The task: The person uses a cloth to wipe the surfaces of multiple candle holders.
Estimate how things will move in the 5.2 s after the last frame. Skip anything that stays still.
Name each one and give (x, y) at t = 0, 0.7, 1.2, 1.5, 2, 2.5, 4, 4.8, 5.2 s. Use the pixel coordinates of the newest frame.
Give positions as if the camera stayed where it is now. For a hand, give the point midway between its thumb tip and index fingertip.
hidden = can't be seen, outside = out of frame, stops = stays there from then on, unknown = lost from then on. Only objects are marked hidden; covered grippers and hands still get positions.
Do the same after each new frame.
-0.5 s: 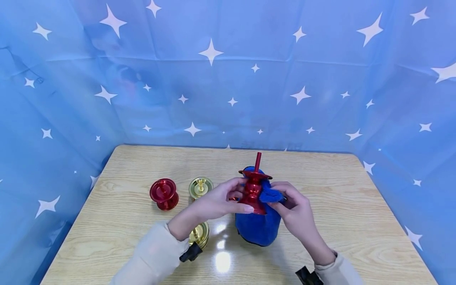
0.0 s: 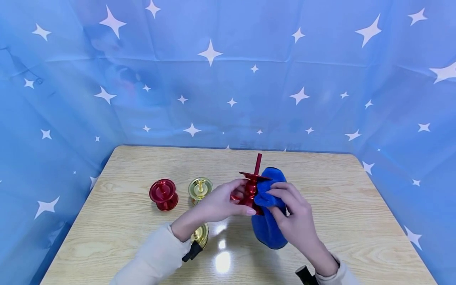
red candle holder: (252, 191) (250, 195) (245, 191) (242, 190) (214, 158) (202, 158) (207, 162) stops
blue cloth: (271, 210) (262, 213) (262, 207) (262, 205) (279, 202) (287, 207) (286, 210) stops
left hand: (259, 197) (252, 179) (247, 179) (239, 177) (210, 152) (199, 154) (183, 148) (158, 185) (159, 191)
right hand: (273, 199) (272, 199) (268, 196) (267, 194) (293, 189) (301, 191) (299, 193) (300, 195) (301, 196)

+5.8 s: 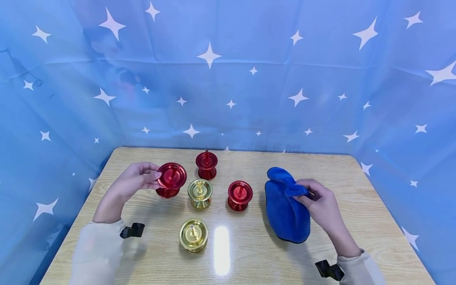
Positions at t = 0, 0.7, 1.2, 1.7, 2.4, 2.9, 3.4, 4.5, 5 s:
red candle holder: (170, 179) (224, 172) (247, 180) (245, 184) (246, 191) (249, 191) (252, 190) (257, 200) (263, 178)
blue cloth: (287, 207) (284, 187) (271, 195) (266, 192) (263, 197) (269, 205) (275, 205) (276, 203) (284, 195)
left hand: (166, 174) (220, 168) (243, 176) (243, 181) (250, 188) (249, 187) (251, 183) (260, 185) (260, 177)
right hand: (300, 189) (301, 175) (282, 180) (263, 182) (259, 192) (270, 190) (273, 187) (273, 198) (294, 178)

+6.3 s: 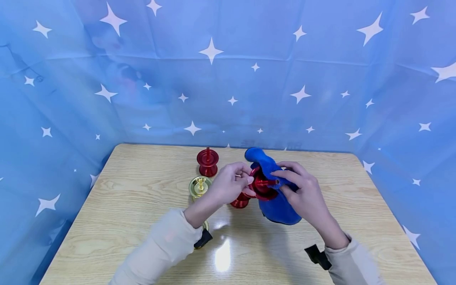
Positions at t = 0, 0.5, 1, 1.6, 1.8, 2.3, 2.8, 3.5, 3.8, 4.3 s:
red candle holder: (261, 185) (257, 183) (257, 182) (256, 177) (258, 187) (256, 181) (257, 189) (249, 184) (243, 173) (250, 175)
blue cloth: (276, 192) (271, 198) (267, 202) (270, 193) (273, 191) (269, 202) (272, 187) (273, 199) (274, 200) (266, 206)
left hand: (260, 178) (257, 175) (258, 170) (257, 170) (257, 173) (258, 175) (257, 180) (247, 174) (239, 163) (249, 161)

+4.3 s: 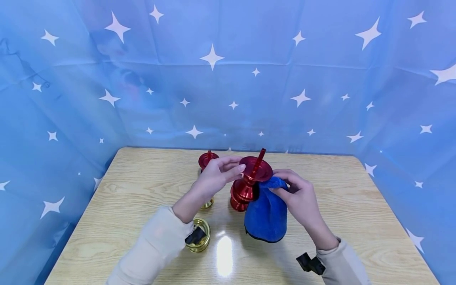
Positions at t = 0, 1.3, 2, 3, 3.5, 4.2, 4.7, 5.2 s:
left hand: (250, 164) (260, 180) (256, 180) (257, 179) (255, 177) (258, 181) (257, 178) (255, 175)

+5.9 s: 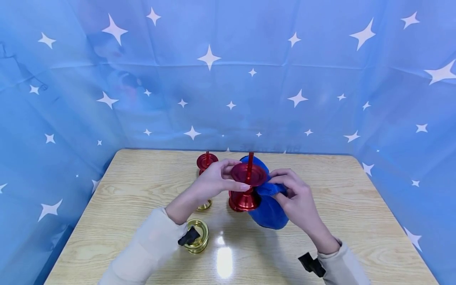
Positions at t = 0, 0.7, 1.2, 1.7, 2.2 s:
red candle holder: (247, 185) (175, 170) (167, 190) (167, 195) (167, 195)
blue cloth: (269, 198) (294, 201) (298, 206) (312, 194) (292, 194)
left hand: (250, 174) (174, 165) (167, 186) (167, 194) (167, 194)
right hand: (276, 187) (306, 183) (310, 188) (322, 180) (287, 199)

